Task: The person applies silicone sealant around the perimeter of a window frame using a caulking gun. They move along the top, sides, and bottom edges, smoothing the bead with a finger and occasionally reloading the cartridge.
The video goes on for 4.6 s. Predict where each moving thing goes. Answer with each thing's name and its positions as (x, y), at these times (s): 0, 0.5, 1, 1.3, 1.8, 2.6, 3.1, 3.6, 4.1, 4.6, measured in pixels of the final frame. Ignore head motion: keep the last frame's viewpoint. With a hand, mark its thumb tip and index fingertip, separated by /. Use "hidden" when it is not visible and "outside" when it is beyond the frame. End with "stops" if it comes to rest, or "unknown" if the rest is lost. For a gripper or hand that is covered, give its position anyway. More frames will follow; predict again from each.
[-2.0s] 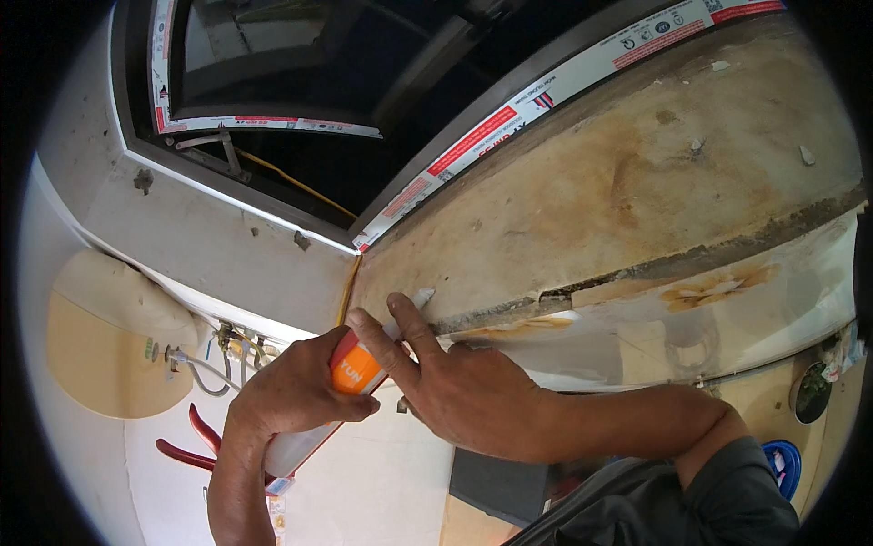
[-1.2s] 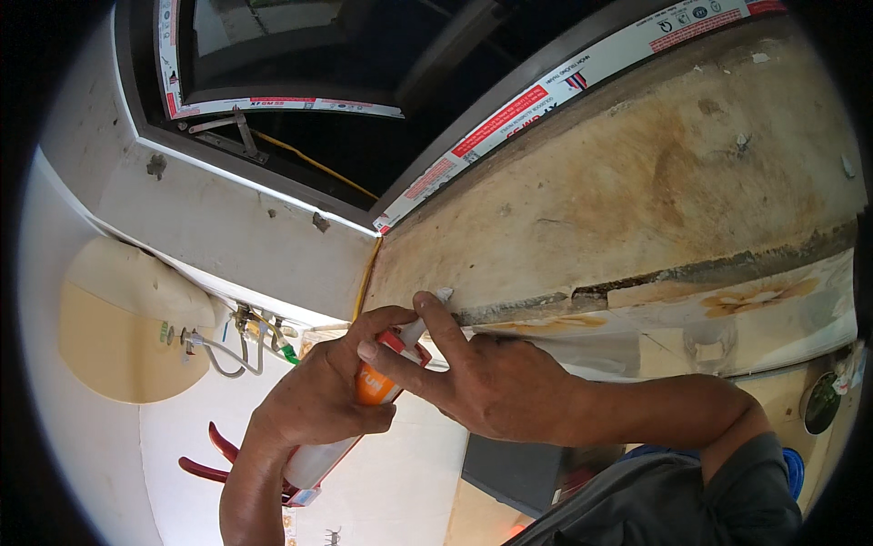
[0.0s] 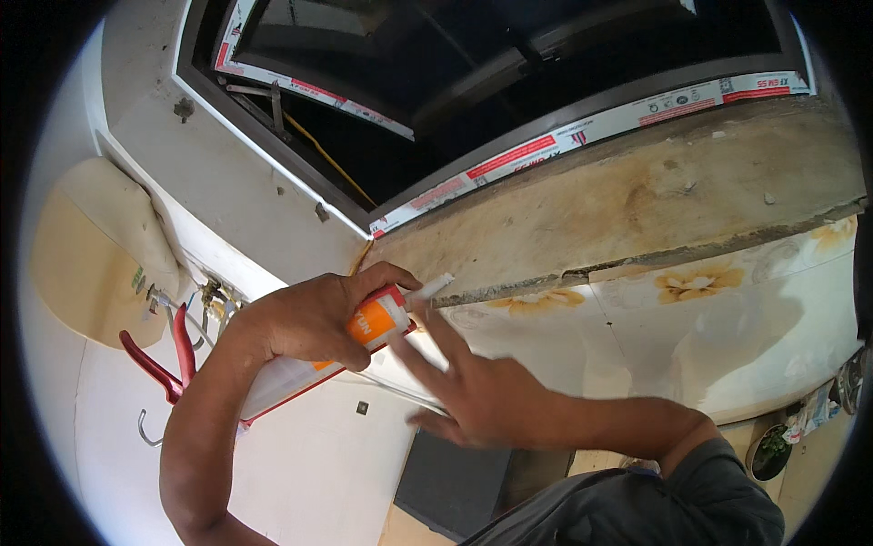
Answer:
red caulking gun with sealant cartridge: (303, 366) (293, 335) (332, 452) (396, 472) (429, 440) (486, 420) (525, 419) (758, 239) hidden hidden
left hand: (363, 371)/(399, 284) (346, 355)/(405, 276) (360, 466)/(352, 369) (380, 478)/(350, 393) (381, 433)/(369, 374) (412, 433)/(403, 409) (392, 447)/(405, 395) (556, 180)/(646, 48) unknown
right hand: (424, 420)/(400, 337) (508, 467)/(497, 423) (551, 468)/(534, 427) (553, 467)/(530, 427) (586, 464)/(559, 419) (611, 431)/(603, 402) (611, 443)/(617, 407) (751, 455)/(731, 366) unknown

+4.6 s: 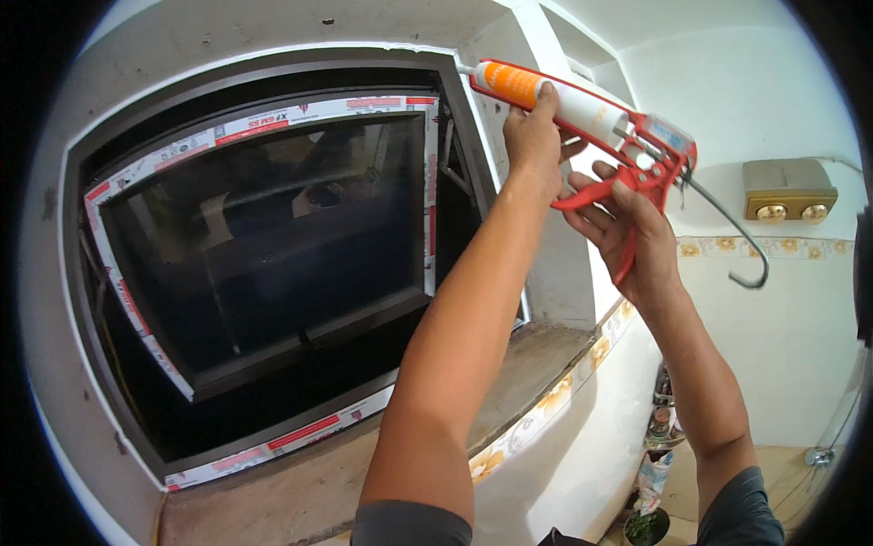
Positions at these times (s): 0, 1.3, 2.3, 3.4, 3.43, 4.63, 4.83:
red caulking gun with sealant cartridge: (589, 116) (507, 59) (474, 56) (480, 60) (474, 60) (480, 66) (496, 60)
left hand: (543, 82)/(552, 91) (572, 82)/(535, 70) (613, 47)/(551, 25) (631, 57)/(585, 44) (627, 59)/(581, 45) (610, 81)/(585, 65) (634, 78)/(597, 61)
right hand: (621, 183)/(597, 168) (504, 82)/(513, 78) (518, 98)/(513, 68) (543, 118)/(527, 77) (537, 119)/(520, 78) (530, 124)/(526, 92) (546, 121)/(542, 88)

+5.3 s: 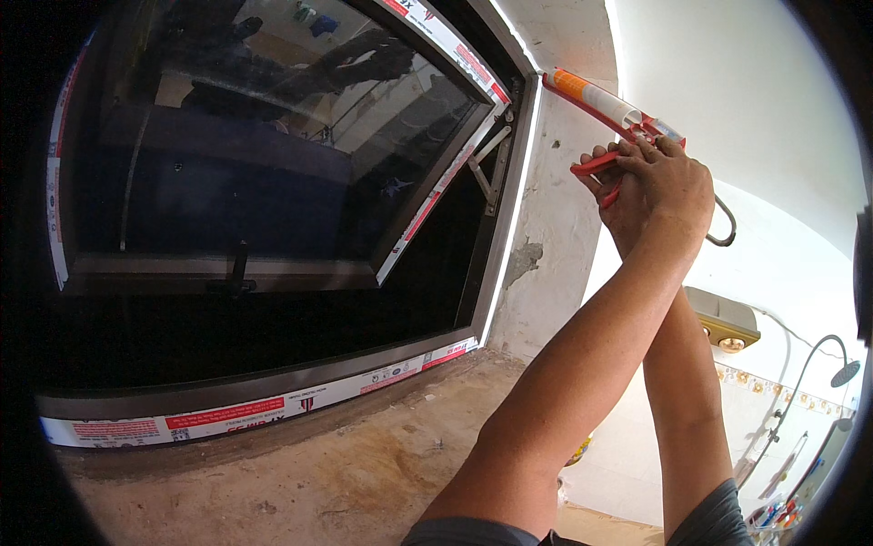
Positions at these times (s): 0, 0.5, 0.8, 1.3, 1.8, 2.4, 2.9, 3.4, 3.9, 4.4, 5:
red caulking gun with sealant cartridge: (610, 109) (602, 106) (606, 103) (606, 101) (606, 98) (606, 95) (601, 90) (607, 88) (606, 84) (595, 78) (598, 76)
left hand: (687, 190)/(669, 161) (682, 186)/(664, 156) (684, 185)/(665, 154) (684, 186)/(664, 152) (689, 184)/(669, 150) (691, 184)/(669, 149) (693, 183)/(671, 146) (702, 184)/(678, 146) (704, 186)/(678, 145) stops
right hand: (621, 180)/(626, 169) (621, 170)/(637, 166) (618, 165)/(643, 165) (601, 137)/(611, 152) (624, 130)/(601, 135) (626, 135)/(605, 136) (626, 134)/(609, 138) (625, 134)/(610, 140) (623, 132)/(609, 138) stops

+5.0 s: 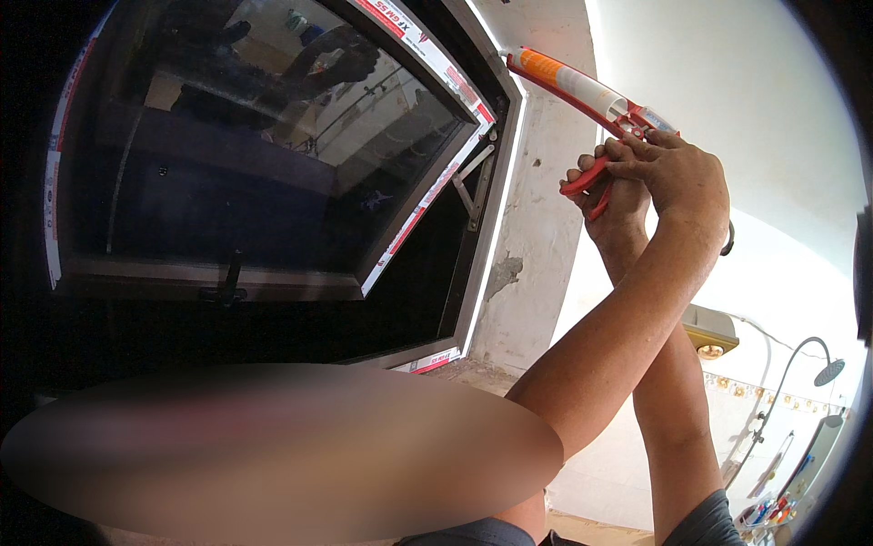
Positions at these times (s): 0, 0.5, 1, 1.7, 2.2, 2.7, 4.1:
red caulking gun with sealant cartridge: (593, 97) (593, 89) (598, 85) (599, 80) (601, 75) (601, 69) (726, 347)
left hand: (697, 198)/(670, 155) (700, 194)/(672, 151) (701, 191)/(676, 147) (703, 188)/(678, 143) (704, 183)/(681, 140) (710, 175)/(685, 133) (739, 404)/(717, 375)
right hand: (616, 144)/(605, 150) (617, 140)/(604, 147) (619, 136)/(606, 143) (622, 132)/(611, 139) (622, 128)/(612, 136) (625, 120)/(612, 130) (689, 415)/(679, 411)

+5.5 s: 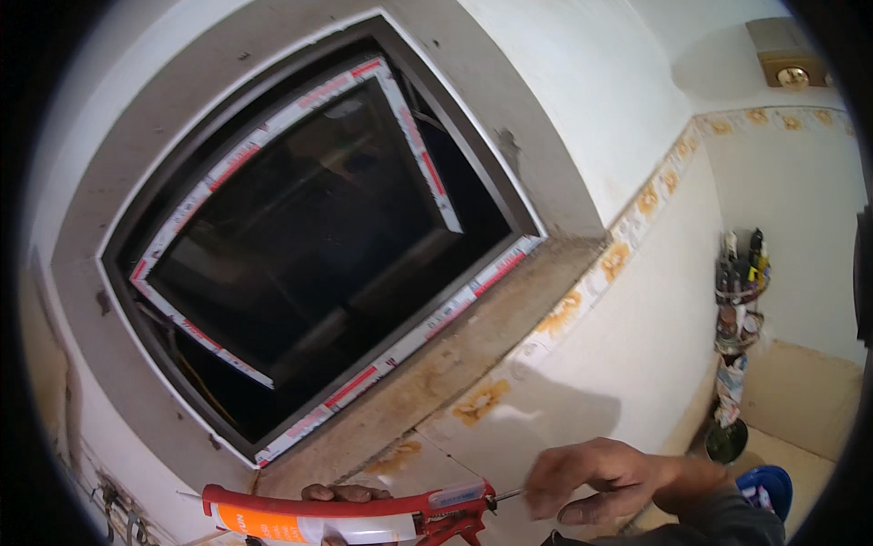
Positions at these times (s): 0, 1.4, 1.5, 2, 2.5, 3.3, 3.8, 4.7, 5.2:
red caulking gun with sealant cartridge: (368, 521) (524, 247) (549, 218) (614, 157) (593, 107) (426, 0) outside outside outside
left hand: outside/(321, 489) (463, 217)/(490, 209) (467, 183)/(499, 174) (545, 89)/(566, 105) (498, 65)/(539, 58) (472, 76)/(458, 81) (476, 87)/(460, 88) (491, 97)/(475, 99) (485, 107)/(479, 108)
right hand: (582, 516)/(546, 517) (617, 363)/(568, 329) (646, 321)/(592, 304) (684, 272)/(655, 246) (674, 226)/(640, 181) (482, 32)/(478, 30) (463, 20)/(463, 14) (446, 20)/(449, 17) (445, 9)/(450, 4)

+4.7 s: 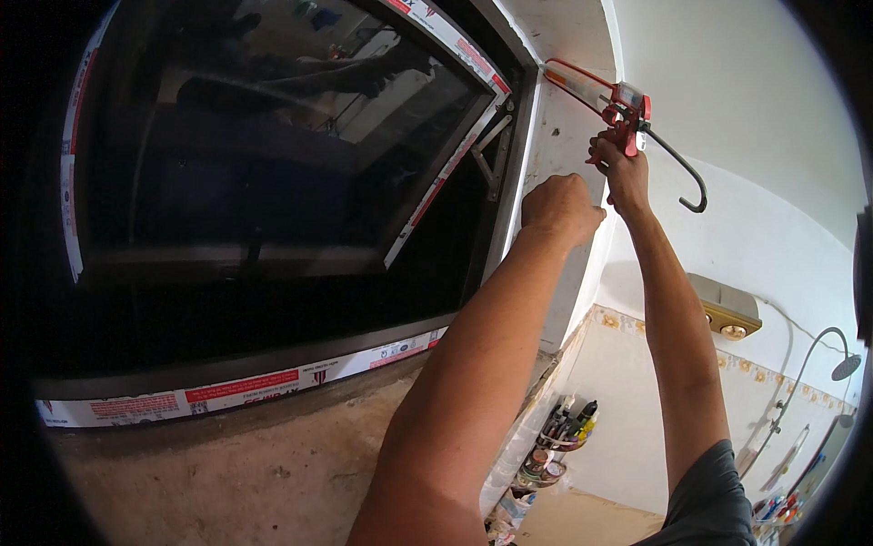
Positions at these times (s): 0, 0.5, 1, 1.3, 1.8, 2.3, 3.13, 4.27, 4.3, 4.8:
red caulking gun with sealant cartridge: (597, 98) (604, 95) (604, 91) (602, 88) (653, 156) (638, 343) outside outside outside (543, 249)
left hand: (600, 216)/(574, 202) (589, 218)/(572, 210) (573, 216)/(562, 211) (571, 216)/(562, 211) (590, 246)/(550, 243) (673, 328)/(658, 324) unknown
right hand: (603, 143)/(598, 140) (610, 138)/(607, 135) (613, 132)/(610, 133) (611, 129)/(607, 131) (672, 213)/(663, 203) (644, 419)/(617, 411) outside (518, 497)/(481, 492) (511, 513)/(462, 502) (576, 394)/(499, 353)

